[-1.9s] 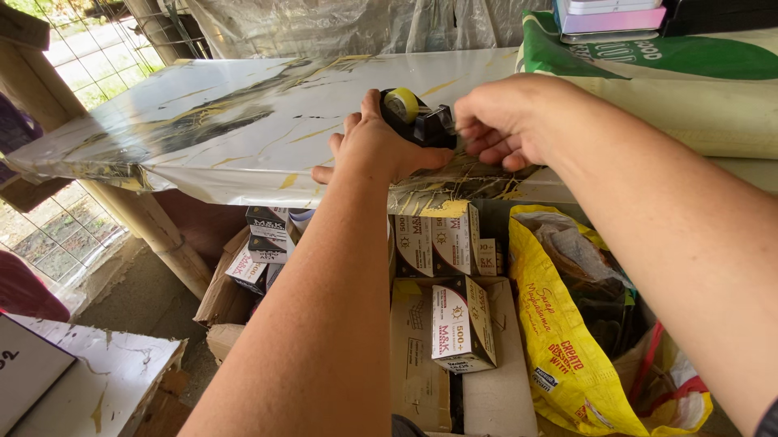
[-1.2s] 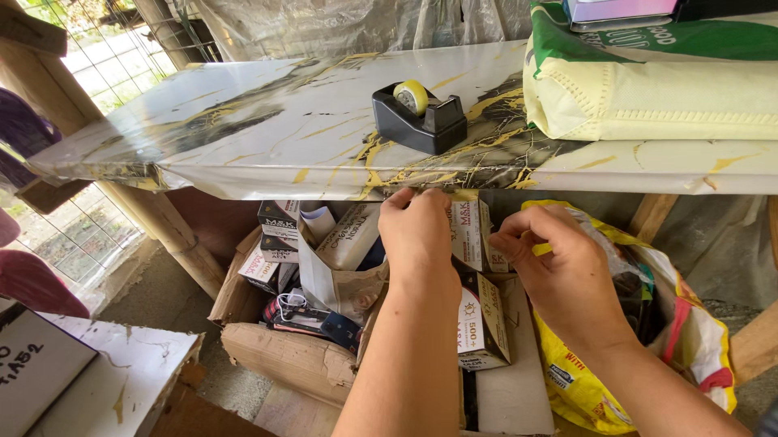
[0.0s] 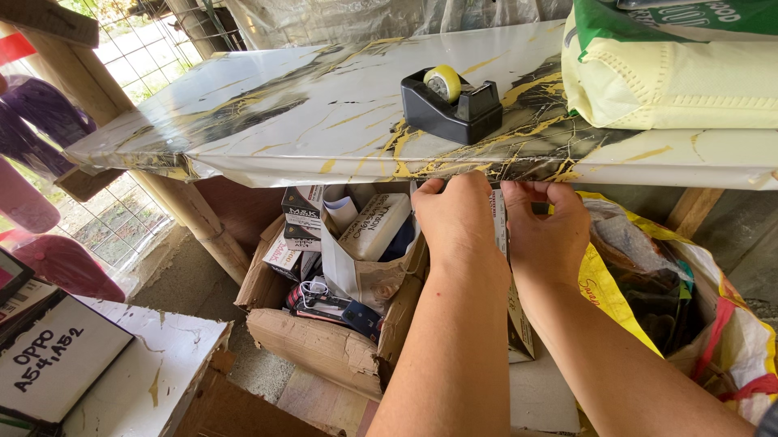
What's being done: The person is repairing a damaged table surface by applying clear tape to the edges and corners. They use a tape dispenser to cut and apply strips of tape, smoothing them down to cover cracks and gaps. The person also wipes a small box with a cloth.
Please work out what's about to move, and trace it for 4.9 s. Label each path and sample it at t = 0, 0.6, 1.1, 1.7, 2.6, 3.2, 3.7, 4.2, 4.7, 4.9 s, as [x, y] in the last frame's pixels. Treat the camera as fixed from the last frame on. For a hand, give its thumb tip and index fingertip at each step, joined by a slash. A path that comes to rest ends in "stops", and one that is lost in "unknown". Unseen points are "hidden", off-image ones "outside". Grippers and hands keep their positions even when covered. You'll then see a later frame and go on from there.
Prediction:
strip of clear tape: hidden hidden hidden [470, 54] [479, 78] [470, 76] [318, 187] [315, 178] [335, 168] [334, 168]
left hand: [476, 161]/[447, 174] [494, 175]/[453, 172] [484, 163]/[476, 164] [458, 115]/[369, 70] [490, 129]/[388, 51] [417, 128]/[356, 90] [300, 179]/[301, 166] [295, 160]/[306, 153] stops
right hand: [508, 181]/[514, 190] [504, 175]/[511, 179] [507, 199]/[493, 175] [491, 27]/[494, 48] [494, 65]/[509, 73] [474, 75]/[481, 89] [317, 195]/[326, 199] [314, 184]/[321, 188] [333, 159]/[343, 171] [331, 156]/[343, 168]

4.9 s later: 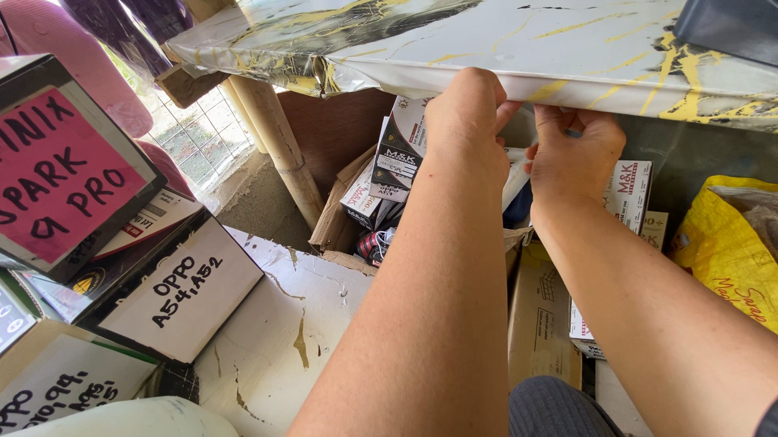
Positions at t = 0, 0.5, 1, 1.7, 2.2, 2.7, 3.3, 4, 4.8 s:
black tape dispenser with yellow roll: [732, 27] [732, 27] [732, 27] [732, 27] [732, 27] [732, 27] [732, 27] outside outside
left hand: [492, 92]/[489, 79] [502, 97]/[501, 85] [480, 70]/[480, 73] [343, 90]/[349, 89] [339, 85]/[344, 88] [336, 58]/[335, 67] outside outside outside
right hand: [537, 91]/[544, 111] [533, 95]/[549, 97] [517, 104]/[498, 84] [483, 135]/[479, 110] [416, 118]/[415, 92] [542, 151]/[535, 109] outside outside outside

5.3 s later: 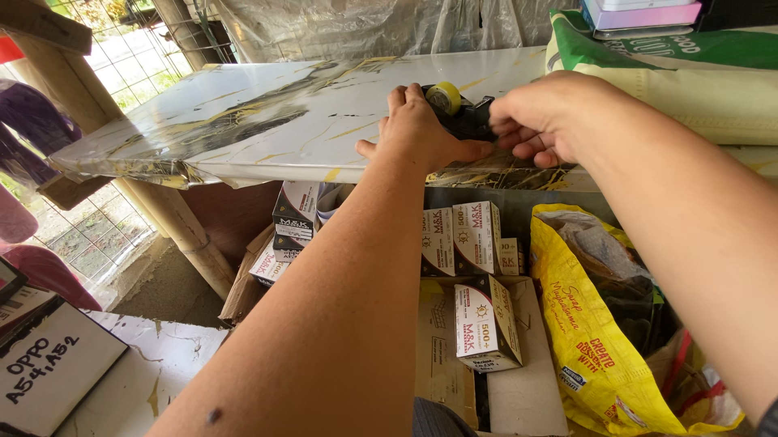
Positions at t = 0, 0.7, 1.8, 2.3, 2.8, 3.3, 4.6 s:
black tape dispenser with yellow roll: [459, 115] [411, 136] hidden hidden hidden hidden hidden
strip of clear tape: [487, 112] [241, 187] [213, 200] [232, 200] [231, 190] hidden hidden
left hand: [488, 158]/[407, 88] [228, 173]/[227, 169] [204, 174]/[210, 180] [201, 183]/[209, 182] [201, 184]/[215, 187] [214, 169]/[227, 187] [227, 175]/[234, 169]
right hand: [491, 116]/[498, 130] [233, 189]/[245, 202] [216, 205]/[222, 211] [234, 203]/[236, 209] [231, 189]/[241, 206] [239, 164]/[246, 163] [252, 183]/[245, 165]

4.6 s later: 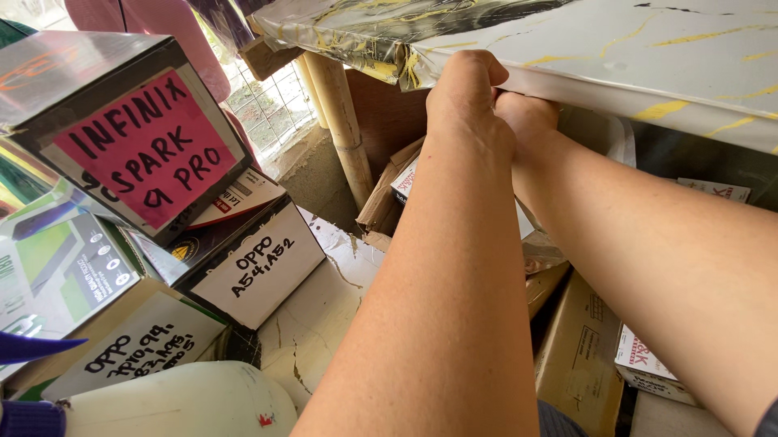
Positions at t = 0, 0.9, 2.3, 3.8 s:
left hand: [494, 69]/[496, 64] [484, 56]/[479, 64] outside [726, 109]/[681, 68]
right hand: [497, 90]/[496, 63] [480, 108]/[482, 90] outside unknown

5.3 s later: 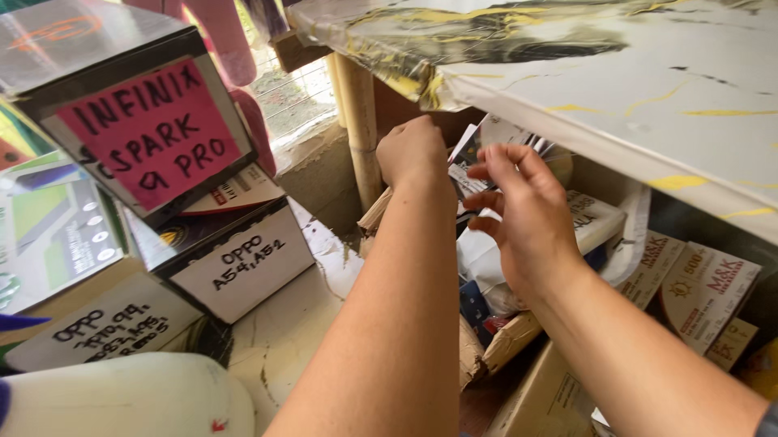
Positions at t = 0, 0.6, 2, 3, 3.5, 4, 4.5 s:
strip of clear tape: [480, 148] [429, 91] hidden hidden hidden hidden hidden
left hand: [427, 121]/[434, 126] [415, 74]/[415, 94] [411, 82]/[416, 92] [446, 67]/[443, 67] [455, 69]/[444, 65] [494, 136]/[497, 116] outside
right hand: [496, 154]/[487, 162] [432, 97]/[428, 109] [445, 86]/[446, 88] [456, 109]/[452, 105] [456, 114]/[452, 106] [515, 140]/[498, 132] outside

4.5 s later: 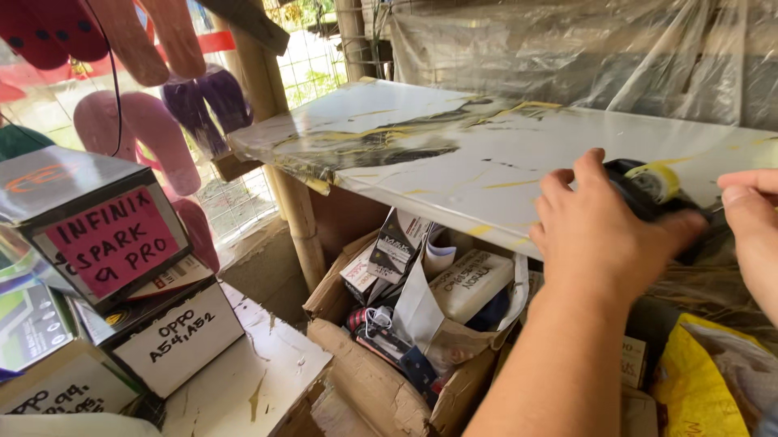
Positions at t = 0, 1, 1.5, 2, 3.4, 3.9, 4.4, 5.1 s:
black tape dispenser with yellow roll: [656, 204] [657, 219] [629, 213] stops
strip of clear tape: hidden hidden [695, 250] [389, 225] [321, 195] [323, 194] [324, 193] hidden
left hand: [692, 227]/[592, 160] [723, 292]/[595, 172] [620, 263]/[537, 168] [361, 201]/[392, 216] [324, 197]/[300, 192] [326, 191]/[295, 186] [324, 192]/[286, 200] [353, 210]/[315, 184]

